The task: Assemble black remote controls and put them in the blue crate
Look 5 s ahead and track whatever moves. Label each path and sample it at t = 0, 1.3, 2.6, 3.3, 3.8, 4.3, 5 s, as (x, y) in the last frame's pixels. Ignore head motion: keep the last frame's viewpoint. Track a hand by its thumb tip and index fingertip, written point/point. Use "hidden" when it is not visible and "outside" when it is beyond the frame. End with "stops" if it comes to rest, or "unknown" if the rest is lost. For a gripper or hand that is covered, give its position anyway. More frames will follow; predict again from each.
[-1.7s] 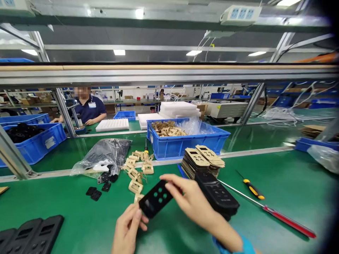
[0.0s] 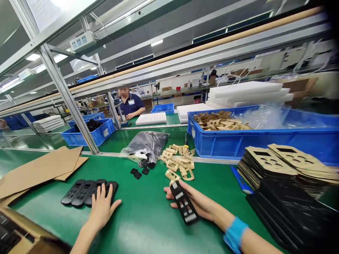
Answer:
black remote faceplate: (184, 202) (199, 189) (180, 199) (180, 200) (179, 200) (265, 180) (314, 210)
black remote housing: (109, 193) (171, 187) (178, 196) (179, 199) (179, 201) (263, 183) (312, 215)
left hand: (118, 199)/(111, 185) (168, 184)/(172, 180) (176, 191)/(180, 184) (186, 206)/(181, 185) (180, 194)/(175, 184) (179, 200)/(179, 185) (183, 205)/(184, 197)
right hand: (177, 179)/(168, 189) (203, 172)/(193, 169) (183, 188)/(181, 180) (183, 189)/(181, 188) (183, 188)/(181, 186) (265, 165)/(254, 155) (284, 171)/(268, 161)

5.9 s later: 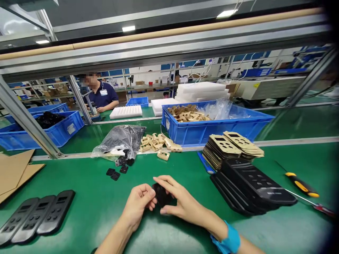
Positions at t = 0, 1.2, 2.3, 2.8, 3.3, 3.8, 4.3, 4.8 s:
black remote faceplate: (162, 197) (183, 185) (181, 187) (165, 199) stops
black remote housing: (56, 212) (57, 210) (161, 193) (165, 198) stops
left hand: (157, 189)/(153, 196) (70, 210)/(60, 200) (155, 186)/(155, 180) (159, 189)/(160, 182) (164, 193)/(162, 182) (159, 188)/(162, 180) (159, 188)/(162, 179) (163, 192)/(162, 180)
right hand: (160, 216)/(152, 179) (186, 189)/(176, 175) (179, 177)/(174, 169) (169, 185)/(166, 176) (169, 186)/(167, 177) (171, 182)/(167, 175) (169, 185)/(166, 177) (169, 187)/(168, 175)

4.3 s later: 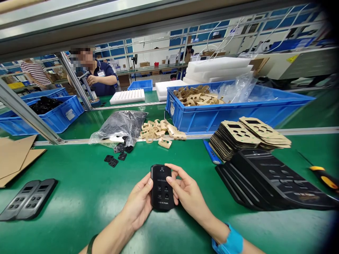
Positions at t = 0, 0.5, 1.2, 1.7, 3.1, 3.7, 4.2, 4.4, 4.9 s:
black remote faceplate: (162, 187) (162, 187) (160, 190) (161, 187) (163, 187) (295, 167) (290, 171) stops
black remote housing: (162, 188) (162, 189) (160, 192) (161, 189) (162, 189) (294, 171) (287, 176) stops
black remote faceplate: hidden hidden hidden hidden hidden (288, 123) (260, 124) (261, 125) (284, 104)
left hand: (156, 178)/(160, 168) (160, 183)/(160, 169) (165, 192)/(160, 172) (160, 183)/(162, 172) (164, 190)/(153, 169) (165, 194)/(162, 177) (166, 196)/(164, 181) (167, 198)/(165, 183) (170, 201)/(169, 188)
right hand: (167, 175)/(165, 166) (167, 177)/(167, 164) (164, 179)/(161, 175) (164, 179)/(161, 170) (165, 180)/(162, 170) (296, 154)/(269, 147) (264, 135)/(262, 128) (268, 136)/(263, 130) (325, 99)/(303, 96)

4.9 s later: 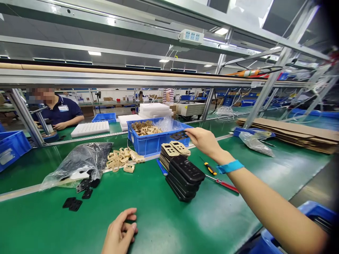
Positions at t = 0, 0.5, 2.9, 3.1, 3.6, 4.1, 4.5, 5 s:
black remote faceplate: (179, 135) (127, 195) hidden (145, 198) (147, 197) (133, 200) (142, 192) (140, 195)
black remote housing: hidden hidden (33, 251) (93, 211) (120, 203) (125, 206) (121, 203) (116, 195)
left hand: (137, 220)/(136, 211) (118, 201)/(119, 204) outside/(29, 232) (100, 213)/(93, 192) (118, 200)/(117, 195) (122, 202)/(126, 198) (123, 207)/(122, 195) (112, 205)/(116, 193)
right hand: (187, 134)/(183, 132) (135, 185)/(129, 180) unknown

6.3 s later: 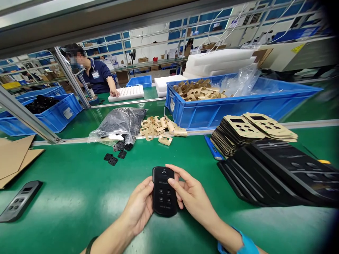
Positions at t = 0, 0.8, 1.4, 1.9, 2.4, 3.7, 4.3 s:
black remote faceplate: (165, 190) (165, 192) (164, 189) (163, 186) (163, 185) (265, 163) hidden
black remote housing: (164, 192) (165, 194) (164, 192) (163, 188) (163, 188) (263, 167) hidden
stack of black remotes: (278, 176) (278, 176) (278, 176) (278, 176) (278, 176) (292, 187) (200, 196)
left hand: (157, 180)/(162, 175) (160, 184)/(163, 173) (167, 189)/(165, 175) (178, 203)/(167, 180) (168, 190)/(162, 176) (265, 166)/(251, 157) (170, 179)/(190, 172)

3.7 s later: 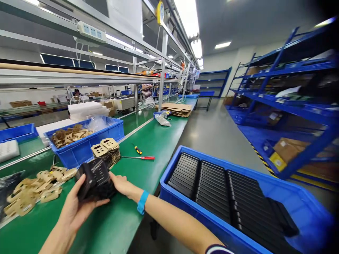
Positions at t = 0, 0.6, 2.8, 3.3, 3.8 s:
stack of black remotes: (96, 181) (67, 227) hidden hidden (69, 243)
left hand: (90, 178)/(96, 173) (35, 244)/(61, 215) unknown

